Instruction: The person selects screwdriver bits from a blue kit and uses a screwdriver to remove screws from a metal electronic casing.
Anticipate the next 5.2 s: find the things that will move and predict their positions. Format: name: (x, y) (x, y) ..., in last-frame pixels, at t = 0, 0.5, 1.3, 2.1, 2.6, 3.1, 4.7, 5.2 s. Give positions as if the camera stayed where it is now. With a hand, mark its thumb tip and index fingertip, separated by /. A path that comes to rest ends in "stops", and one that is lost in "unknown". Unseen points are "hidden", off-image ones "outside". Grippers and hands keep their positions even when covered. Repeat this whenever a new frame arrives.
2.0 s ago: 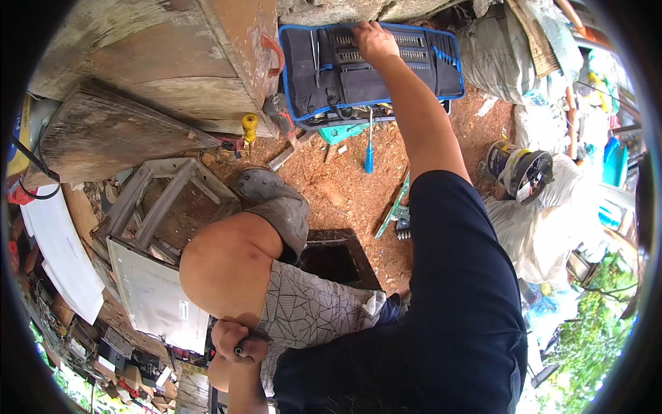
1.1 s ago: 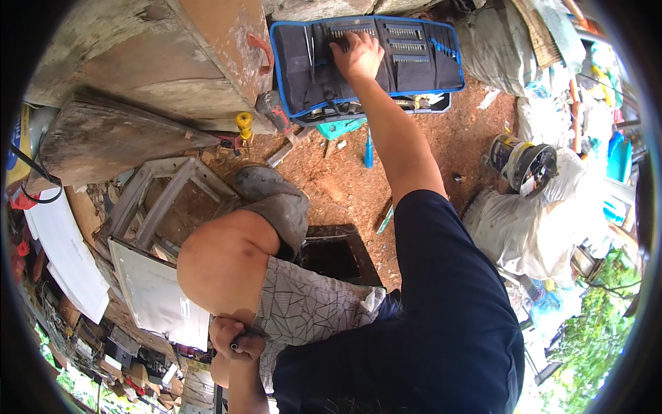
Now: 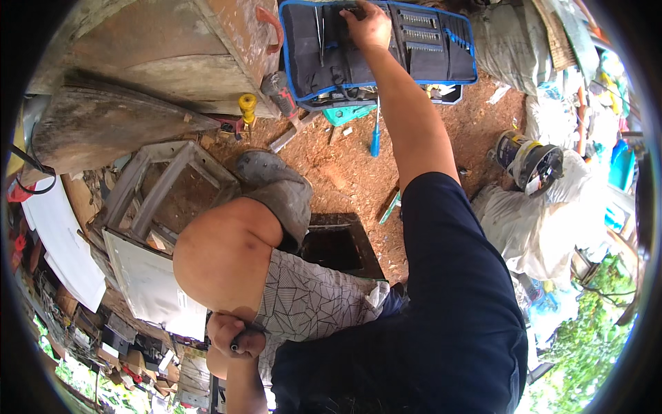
black precision screwdriver handle: (239, 341) (238, 340) (236, 341) (245, 313) (244, 311) (245, 313) (244, 340) (245, 339)
small silver screwdriver bit: hidden hidden hidden (585, 324) (559, 395) (582, 330) hidden hidden
left hand: (238, 337)/(232, 324) (237, 333)/(233, 323) (243, 343)/(232, 318) (244, 310)/(244, 296) (245, 309)/(244, 297) (245, 311)/(245, 297) (249, 334)/(242, 320) (253, 330)/(244, 320)
right hand: (347, 9)/(355, 2) (349, 4)/(358, 1) (349, 18)/(356, 12) (538, 369)/(594, 287) (514, 401)/(572, 385) (532, 362)/(622, 284) (349, 19)/(354, 19) (350, 20)/(355, 22)

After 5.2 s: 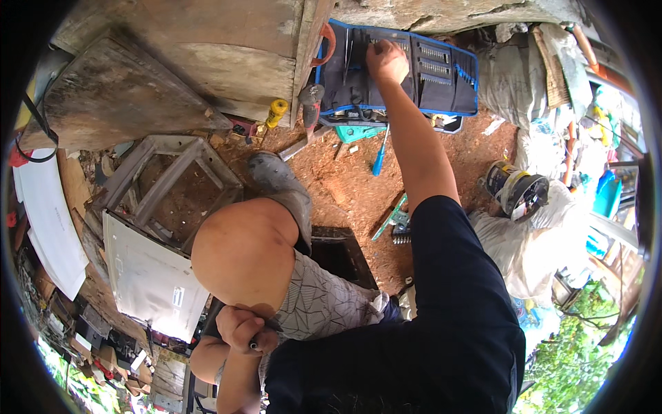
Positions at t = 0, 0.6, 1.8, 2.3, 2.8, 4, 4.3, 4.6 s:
left hand: (265, 330)/(255, 320) (255, 334)/(250, 321) (249, 336)/(241, 316) stops
right hand: (371, 46)/(375, 48) (365, 47)/(375, 31) (432, 73)/(451, 76) (429, 79)/(449, 78) (443, 94)/(450, 92) (402, 109)/(405, 104) (432, 77)/(434, 76) (426, 69)/(430, 62)

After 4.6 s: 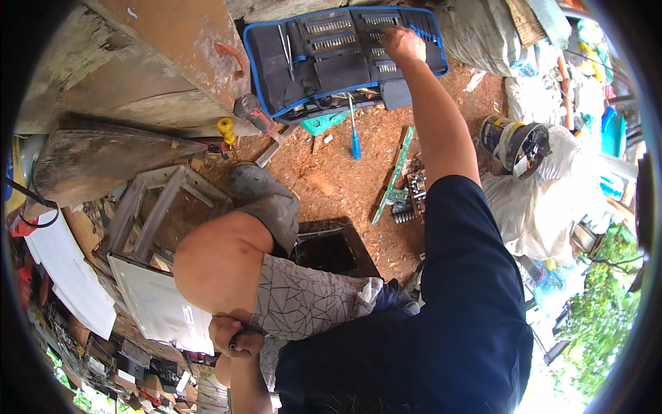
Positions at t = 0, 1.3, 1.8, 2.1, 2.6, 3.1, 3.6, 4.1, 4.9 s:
right hand: (381, 39)/(384, 30) (388, 37)/(386, 32) (341, 86)/(357, 58) (355, 106)/(366, 73) (384, 78)/(394, 76) (378, 77)/(392, 72) (396, 71)/(403, 72) (392, 65)/(399, 73) (398, 67)/(397, 60)

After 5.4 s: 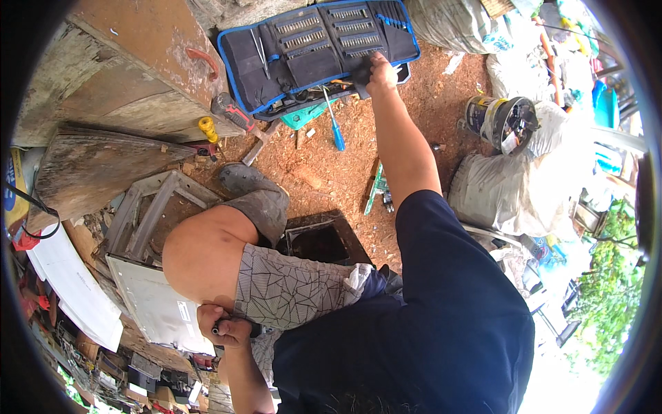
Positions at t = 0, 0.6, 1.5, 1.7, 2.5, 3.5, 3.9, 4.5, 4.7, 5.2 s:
black precision screwdriver handle: (220, 326) (219, 326) (219, 325) (219, 324) (217, 318) (215, 397) (228, 399) (226, 393) (227, 392) (242, 351)
small silver screwdriver bit: hidden hidden hidden hidden hidden (222, 396) (221, 398) (225, 396) (226, 397) (263, 340)
left hand: (222, 326)/(216, 308) (222, 326)/(215, 308) (221, 325)/(214, 308) (222, 324)/(215, 307) (223, 303)/(208, 292) (218, 398)/(214, 388) (215, 405)/(218, 390) (221, 399)/(215, 385) (222, 397)/(217, 384) (259, 339)/(250, 331)
right hand: (372, 57)/(372, 50) (375, 56)/(378, 49) (371, 60)/(380, 56) (374, 53)/(379, 51) (329, 72)/(333, 64) (228, 393)/(201, 401) (226, 391)/(202, 407) (232, 392)/(208, 411) (235, 395)/(211, 412) (285, 336)/(277, 350)

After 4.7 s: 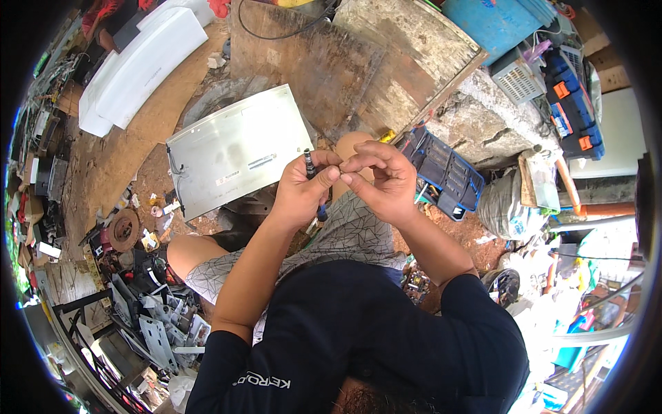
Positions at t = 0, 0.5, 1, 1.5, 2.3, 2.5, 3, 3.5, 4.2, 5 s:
black precision screwdriver handle: (314, 181) (358, 185) (347, 181) (346, 175) (341, 174) (338, 175) (339, 175) stops
small silver screwdriver bit: (340, 170) (385, 190) hidden hidden hidden hidden hidden hidden hidden hidden
blue and black screwdriver bit kit: (445, 173) (445, 173) (432, 171) (430, 173) (435, 170) stops
left hand: (338, 167)/(340, 164) (377, 191)/(374, 185) (359, 186)/(353, 176) (357, 179)/(348, 172) (353, 180)/(341, 170) (350, 182)/(339, 172) (351, 182)/(339, 171) (351, 180)/(342, 171) stops
right hand: (346, 179)/(356, 145) (398, 201)/(399, 194) (447, 206)/(453, 212) (449, 202)/(456, 209) (457, 208)/(457, 207) (454, 203)/(455, 207) (452, 196)/(457, 206) (456, 194)/(456, 197) (456, 194)/(454, 192) (448, 190)/(449, 192)

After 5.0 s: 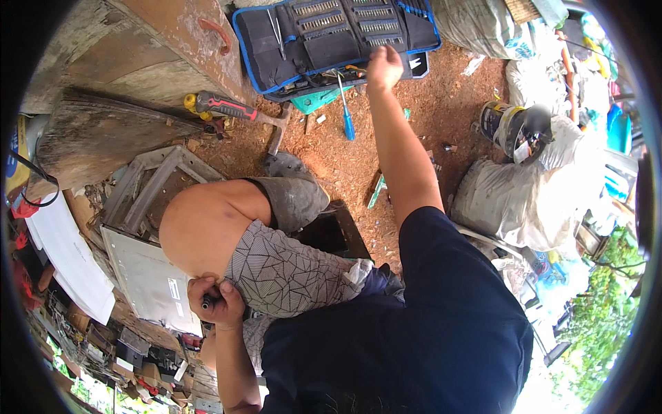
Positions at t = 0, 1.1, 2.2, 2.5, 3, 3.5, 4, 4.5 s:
black precision screwdriver handle: (209, 301) (212, 302) (211, 302) (211, 303) (210, 301) (210, 301) (208, 302) (234, 289)
left hand: (224, 281)/(208, 278) (228, 280)/(211, 277) (227, 281)/(209, 279) (228, 282)/(208, 278) (226, 280)/(209, 277) (226, 280)/(208, 277) (225, 281)/(207, 279) (242, 270)/(233, 272)
right hand: (378, 45)/(383, 43) (347, 46)/(351, 35) (356, 82)/(349, 76) (354, 82)/(349, 76) (351, 86)/(350, 74) (339, 90)/(348, 73) (333, 78)/(342, 67) (340, 79)/(347, 64)

